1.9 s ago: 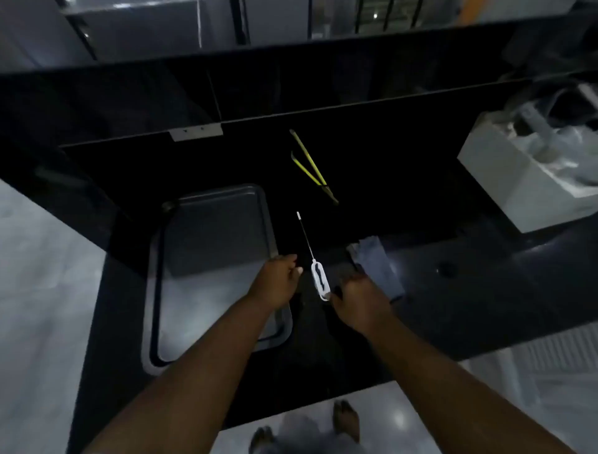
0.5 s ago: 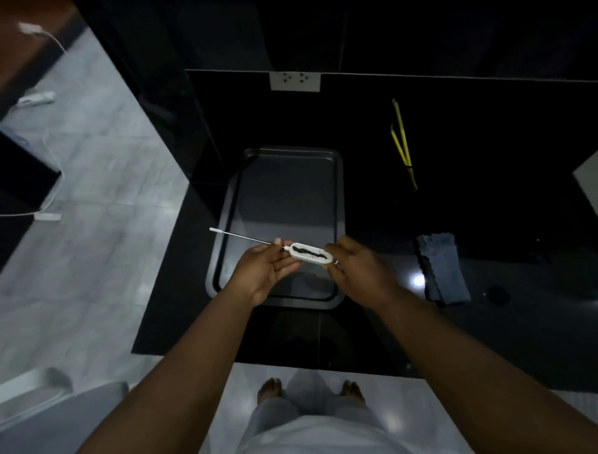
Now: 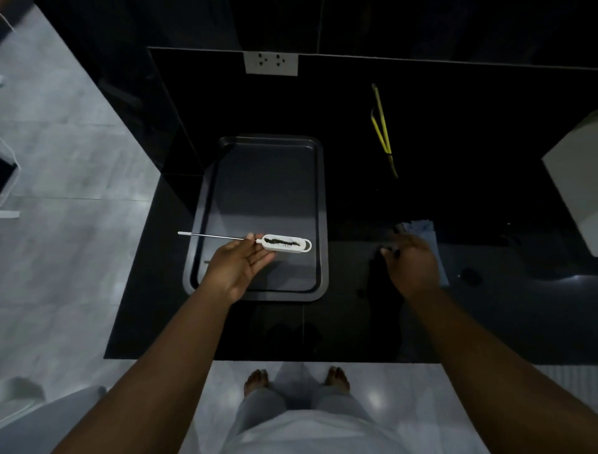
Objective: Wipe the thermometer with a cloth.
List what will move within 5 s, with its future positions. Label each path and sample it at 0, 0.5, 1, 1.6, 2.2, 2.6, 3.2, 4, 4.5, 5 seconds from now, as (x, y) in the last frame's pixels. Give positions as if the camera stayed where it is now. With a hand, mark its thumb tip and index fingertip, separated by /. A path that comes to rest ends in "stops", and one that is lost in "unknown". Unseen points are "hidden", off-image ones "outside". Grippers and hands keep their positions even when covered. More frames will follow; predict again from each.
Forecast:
white probe thermometer: (275, 242) (282, 240) (245, 253) (242, 254) (235, 253) (244, 253) (235, 245) (244, 248) (247, 253) (246, 254)
blue-grey cloth: (425, 245) (404, 231) (227, 232) (291, 259) (284, 251) (261, 246) (254, 253) (279, 242) (276, 244) (261, 254)
left hand: (253, 235)/(266, 238) (260, 233)/(273, 236) (234, 248)/(238, 245) (223, 244)/(233, 248) (216, 245)/(225, 248) (231, 240)/(239, 247) (239, 240)/(246, 248) (226, 241)/(233, 245) (234, 241)/(239, 249) (240, 242)/(244, 250)
right hand: (386, 252)/(397, 237) (416, 251)/(409, 236) (260, 244)/(237, 237) (307, 260)/(300, 253) (313, 263)/(300, 250) (293, 273)/(270, 259) (286, 273)/(266, 263) (307, 259)/(292, 247) (303, 261)/(288, 254) (298, 268)/(275, 260)

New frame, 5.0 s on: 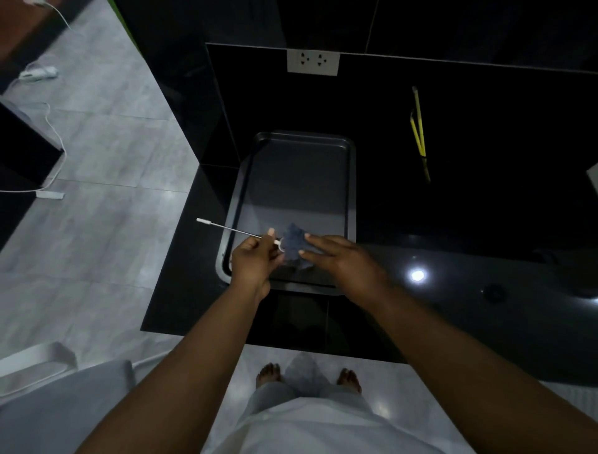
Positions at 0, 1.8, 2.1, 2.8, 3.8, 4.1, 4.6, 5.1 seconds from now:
white probe thermometer: (278, 243) (272, 239) (267, 241) (275, 252) (279, 249) (271, 246) (265, 248) (309, 248)
blue-grey cloth: (293, 244) (295, 241) (292, 241) (287, 241) (295, 238) (321, 238) (324, 242) (388, 227)
left hand: (274, 232)/(277, 239) (280, 232)/(284, 239) (282, 241)/(274, 235) (274, 255)/(279, 245) (279, 254)/(275, 246) (268, 250)/(267, 249) (260, 255)/(261, 251) (309, 255)/(299, 254)
right hand: (329, 261)/(305, 252) (322, 255)/(304, 238) unknown

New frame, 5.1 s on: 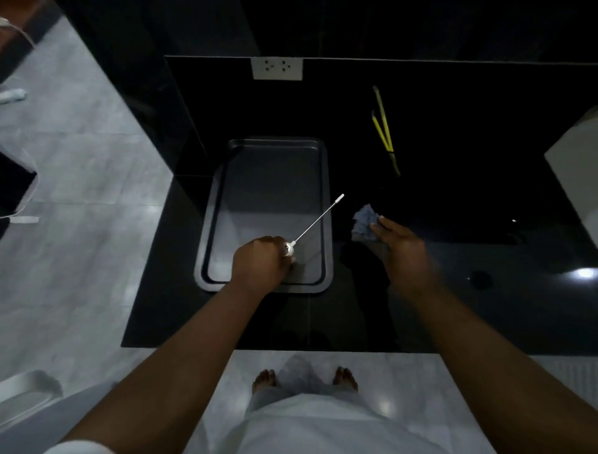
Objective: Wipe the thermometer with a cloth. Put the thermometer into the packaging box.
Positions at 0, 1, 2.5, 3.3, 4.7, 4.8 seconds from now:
white probe thermometer: (290, 248) (390, 257) (389, 251) stops
blue-grey cloth: (365, 223) (425, 254) (423, 249) stops
left hand: (290, 255)/(281, 254) (402, 258)/(383, 250) (371, 335)/(366, 291) (320, 361)/(325, 316) stops
right hand: (388, 254)/(376, 228) (442, 279)/(436, 249) (390, 359)/(384, 364) (362, 346)/(337, 341) (394, 406)/(405, 411) (368, 386)/(379, 379)

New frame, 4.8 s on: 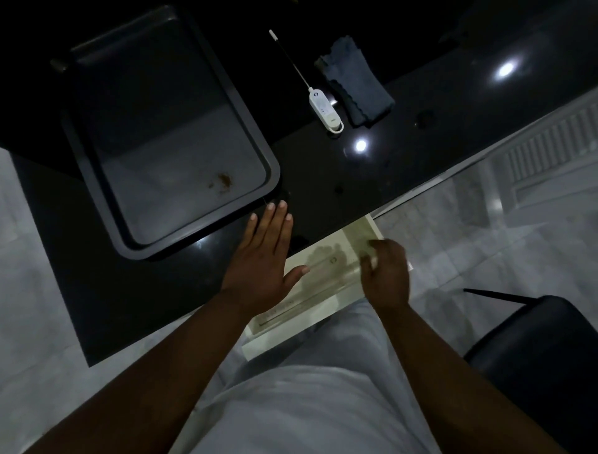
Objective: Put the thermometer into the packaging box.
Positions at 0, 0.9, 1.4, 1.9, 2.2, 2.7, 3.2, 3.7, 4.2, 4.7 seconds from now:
white probe thermometer: (321, 104) (321, 104) (321, 104) (321, 104) (321, 104) (321, 104) (321, 104) (315, 99) (333, 97) (323, 157)
white packaging card: (310, 277) (304, 282) (308, 288) (276, 231) (275, 229) (282, 224) (285, 223) (288, 227) stops
clear plastic blister pack: hidden hidden (313, 281) (280, 228) (278, 226) (269, 203) (276, 213) (257, 220) (238, 210) (243, 205)
left hand: (308, 261)/(286, 213) (306, 262)/(285, 214) (312, 312)/(289, 243) (273, 263)/(245, 216) (271, 259)/(244, 212) (289, 233)/(261, 176) (318, 242)/(276, 179) (295, 231)/(257, 178) (273, 221)/(238, 172) (267, 219)/(241, 168)
right hand: (364, 254)/(371, 243) (317, 281)/(303, 255) (356, 299)/(332, 237) (319, 251)/(297, 198) (319, 242)/(294, 186) (307, 192)/(306, 185) (305, 198)/(307, 200) (311, 116)/(324, 97) (361, 102)/(343, 85) (356, 156)/(333, 147)

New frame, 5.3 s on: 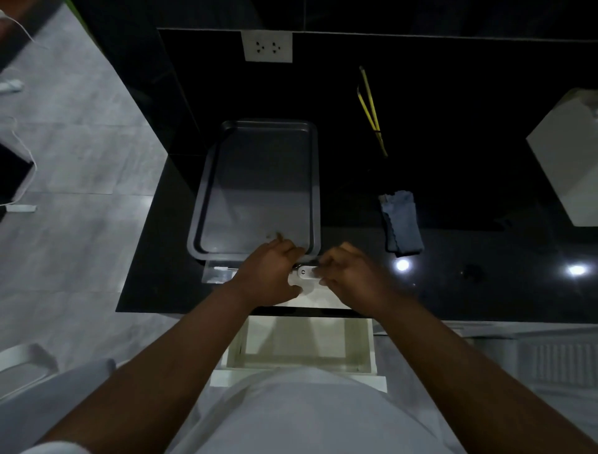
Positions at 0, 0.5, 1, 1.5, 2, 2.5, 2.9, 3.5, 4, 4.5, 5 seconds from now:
white probe thermometer: (306, 272) (306, 270) (294, 270) (279, 258) (272, 260) (273, 263) (273, 264) (278, 263) stops
white packaging card: (306, 296) (306, 296) (303, 292) (303, 298) (350, 278) (388, 262) (384, 260) (368, 262) (374, 258) (389, 257) (388, 257)
clear plastic blister pack: (278, 272) (277, 271) (263, 272) (250, 262) (248, 261) (242, 262) (242, 261) (249, 263) (245, 258) stops
left hand: (300, 290)/(302, 249) (298, 289)/(300, 247) (281, 288)/(285, 250) (268, 274)/(271, 238) (264, 278)/(269, 243) (256, 279)/(269, 246) (255, 278)/(269, 242) (267, 280)/(279, 244) (267, 274)/(279, 235) (261, 278)/(275, 239) (262, 278)/(272, 239)
right hand: (324, 282)/(319, 272) (328, 290)/(318, 270) (321, 287)/(322, 256) (336, 317)/(323, 303) (379, 314)/(372, 260) (409, 292)/(394, 251) (404, 285)/(390, 246) (389, 289)/(376, 249) (393, 285)/(381, 246) (409, 286)/(396, 245) (408, 288)/(395, 246)

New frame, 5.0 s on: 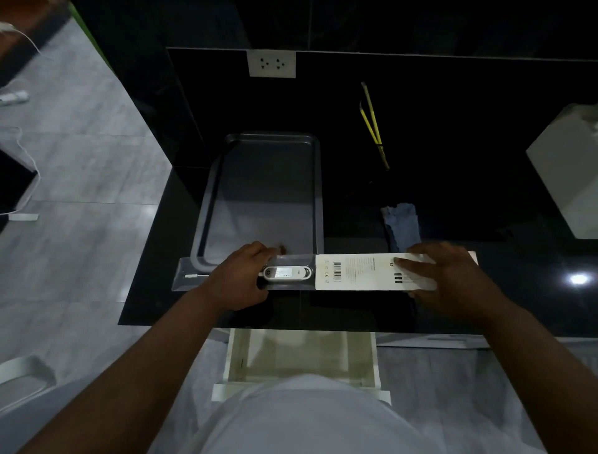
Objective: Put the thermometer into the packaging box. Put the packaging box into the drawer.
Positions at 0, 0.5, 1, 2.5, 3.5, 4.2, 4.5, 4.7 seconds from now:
white packaging card: (392, 271) (343, 276) (324, 279) (308, 290) (305, 314) (301, 359) (298, 366) (298, 365)
clear plastic blister pack: (246, 272) (265, 277) (265, 280) (306, 290) (305, 314) (301, 359) (298, 366) (298, 365)
left hand: (266, 291)/(276, 252) (293, 293)/(302, 254) (287, 297)/(297, 258) (289, 316)/(296, 270) (287, 336)/(287, 294) (283, 371)/(288, 347) stops
right hand: (413, 301)/(399, 259) (361, 302)/(352, 257) (363, 300)/(361, 252) (353, 283)/(355, 279) (338, 336)/(336, 301) (323, 374)/(321, 345) (318, 377)/(317, 346) (317, 377)/(317, 348)

